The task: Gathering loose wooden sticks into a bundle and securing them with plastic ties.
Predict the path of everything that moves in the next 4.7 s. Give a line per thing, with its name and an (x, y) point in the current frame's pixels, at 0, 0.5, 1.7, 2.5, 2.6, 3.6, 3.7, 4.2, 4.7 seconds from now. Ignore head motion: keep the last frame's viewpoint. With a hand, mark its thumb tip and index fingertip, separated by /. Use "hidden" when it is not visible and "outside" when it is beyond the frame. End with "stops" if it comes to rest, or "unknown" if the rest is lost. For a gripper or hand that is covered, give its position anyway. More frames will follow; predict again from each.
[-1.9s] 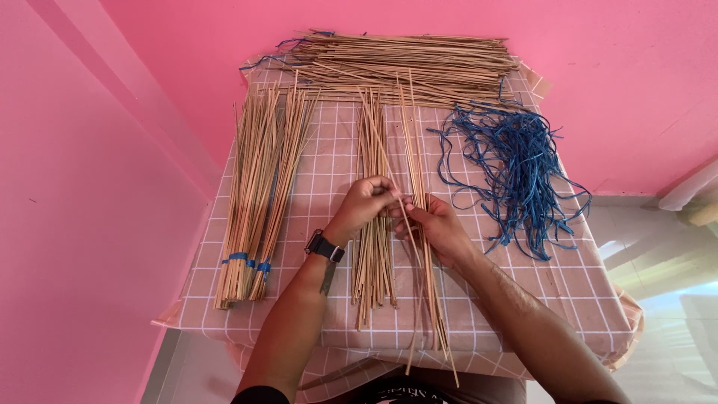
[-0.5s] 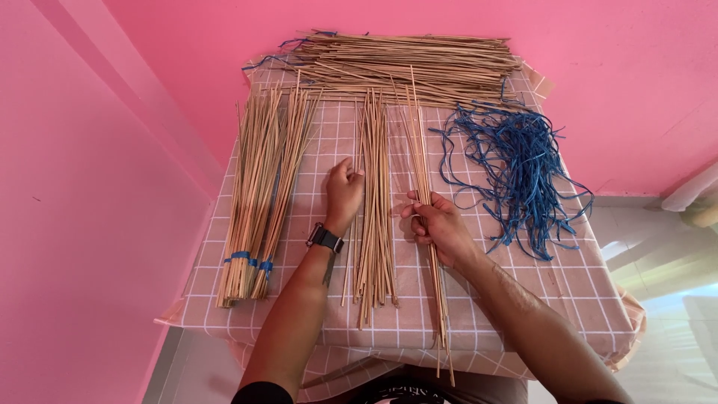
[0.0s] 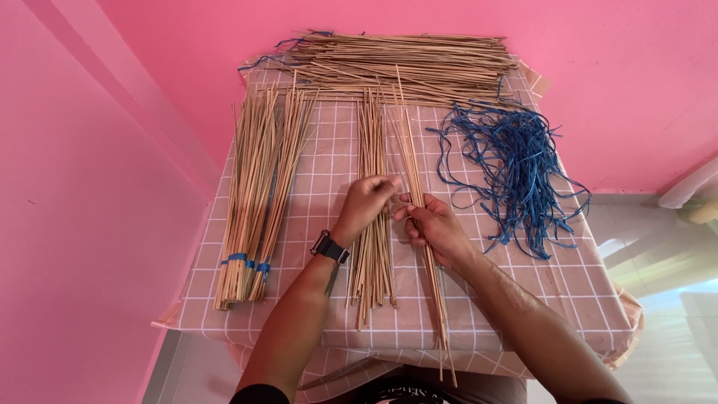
large bundle of wooden sticks: (372, 206) (372, 206) (372, 206) (372, 205) (372, 204) (380, 206) (381, 200) (396, 138) (411, 114)
small bunch of wooden sticks: (422, 220) (415, 220) (433, 224) (401, 243) stops
left hand: (398, 181)/(399, 185) (405, 187)/(402, 184) (356, 170)/(346, 150) (301, 222)/(301, 199) (302, 245)/(301, 224) (301, 259)/(303, 241) stops
right hand: (408, 208)/(401, 199) (403, 210)/(395, 203) (413, 207)/(428, 178) (358, 173)/(393, 157) (349, 173)/(391, 147) (369, 174)/(391, 153) (372, 170)/(381, 160) (379, 96)/(377, 96) (382, 98)/(391, 82)

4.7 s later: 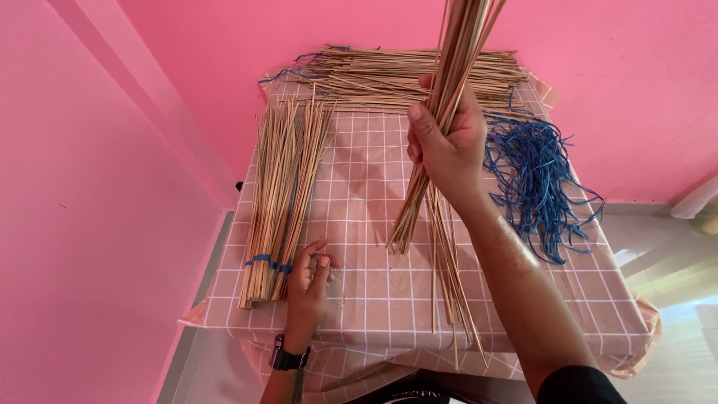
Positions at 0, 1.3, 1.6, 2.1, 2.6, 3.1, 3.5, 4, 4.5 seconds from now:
large bundle of wooden sticks: (442, 118) (435, 135) (418, 137) (441, 139) (437, 136) (420, 135) (429, 135) (425, 137) (433, 134)
left hand: (324, 259)/(326, 243) (433, 227)/(440, 214) (428, 232)/(433, 213) (440, 230)/(444, 216) (436, 256)/(440, 213) (429, 229)/(434, 217) (427, 245)/(426, 233) (440, 233)/(423, 239) (435, 240)/(423, 226)
right hand: (411, 104)/(420, 90) (389, 159)/(403, 138) (377, 172)/(391, 128) (396, 150)/(402, 141) (398, 156)/(398, 159) (377, 183)/(378, 132) (391, 155)/(392, 151) (384, 170)/(395, 163) (395, 163)/(404, 174)

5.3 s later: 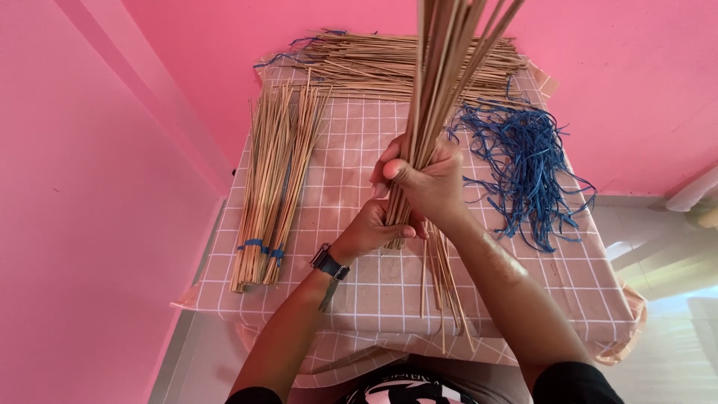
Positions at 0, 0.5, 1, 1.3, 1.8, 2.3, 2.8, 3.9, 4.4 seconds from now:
large bundle of wooden sticks: (422, 123) (420, 127) (427, 128) (435, 126) (430, 126) (515, 128) (551, 226) (579, 225) (546, 224)
left hand: (422, 236)/(424, 219) (422, 233)/(426, 215) (426, 221)/(427, 221) (428, 229)/(418, 232) (421, 220)/(406, 237) (419, 227)/(407, 242) (412, 228)/(409, 225) (448, 179)/(448, 170) (452, 153)/(450, 155)
right hand: (384, 165)/(385, 155) (378, 172)/(379, 142) (382, 181)/(381, 154) (403, 153)/(395, 172) (380, 153)/(397, 193) (445, 149)/(448, 182) (435, 238)/(419, 232) (505, 200)/(520, 197) (480, 180)/(476, 152)

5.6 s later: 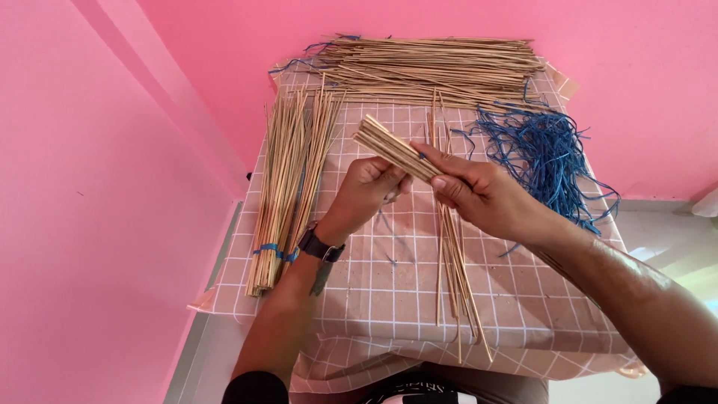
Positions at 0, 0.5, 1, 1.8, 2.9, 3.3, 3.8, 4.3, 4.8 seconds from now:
large bundle of wooden sticks: (505, 215) (546, 258) (522, 250) (540, 273) (542, 287) (489, 315) (451, 310) (440, 305) (433, 313)
blue plastic tie: (402, 183) (413, 224) (441, 186) (418, 236) (423, 230) (409, 240) (407, 238) (387, 236) (378, 238)
left hand: (406, 164)/(412, 177) (419, 205)/(415, 204) (435, 185)/(442, 194) (430, 218)/(430, 219) (423, 211)/(419, 214) (422, 229)/(408, 232) (408, 245)/(398, 240) (400, 229)/(382, 216) (383, 239)/(367, 224)
right hand: (436, 179)/(414, 148) (436, 239)/(416, 229) (456, 206)/(440, 172) (447, 255)/(418, 234) (451, 247)/(433, 223) (433, 252)/(413, 232) (416, 232)/(418, 238) (405, 213)/(404, 221) (369, 227)/(372, 223)

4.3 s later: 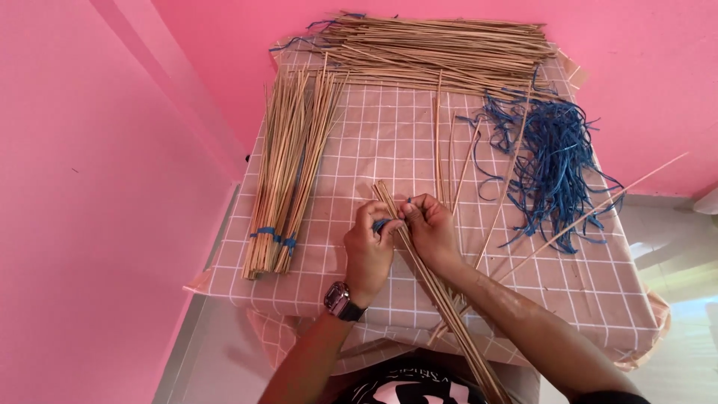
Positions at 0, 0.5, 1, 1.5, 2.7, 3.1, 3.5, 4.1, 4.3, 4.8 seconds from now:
large bundle of wooden sticks: (438, 294) (430, 301) (427, 303) (429, 303) (426, 300) (421, 294) (423, 292) (422, 300) (422, 302) (427, 298)
blue plastic tie: (387, 223) (377, 225) (377, 227) (374, 225) (363, 219) (362, 217) (367, 213) (370, 230) (368, 232) (375, 228)
left hand: (400, 217)/(382, 203) (383, 226)/(367, 210) (370, 235)/(364, 218) (369, 234)/(355, 216) (365, 221)/(366, 212) (353, 217)/(352, 225) (358, 210)/(360, 215) (361, 226)/(361, 244) (356, 227)/(356, 244) (355, 226)/(356, 235)
right hand: (406, 201)/(404, 208) (369, 213)/(372, 210) (363, 241)/(361, 226) (374, 228)/(369, 224) (367, 223)/(371, 224) (380, 216)/(368, 215) (378, 210)/(370, 210) (397, 232)/(385, 231) (397, 235)/(386, 237) (379, 220)/(374, 232)

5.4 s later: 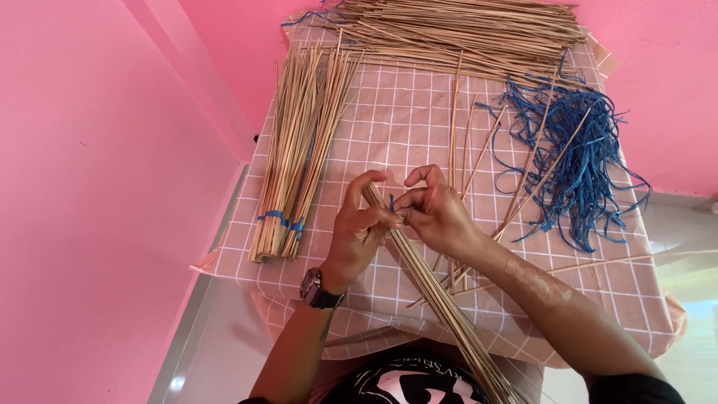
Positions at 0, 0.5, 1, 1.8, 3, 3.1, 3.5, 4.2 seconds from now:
blue plastic tie: (392, 209) (387, 219) (393, 211) (390, 208) (382, 220) stops
left hand: (401, 216)/(404, 222) (392, 204)/(393, 208) (397, 216)/(397, 199) (394, 211)/(391, 212) (380, 221)/(381, 218) stops
right hand: (393, 217)/(405, 187) (389, 222)/(385, 203) (389, 213)/(387, 205) (396, 202)/(393, 200) (387, 213)/(383, 213) (386, 211)/(382, 215) (384, 212)/(380, 214) (394, 220)/(389, 219)

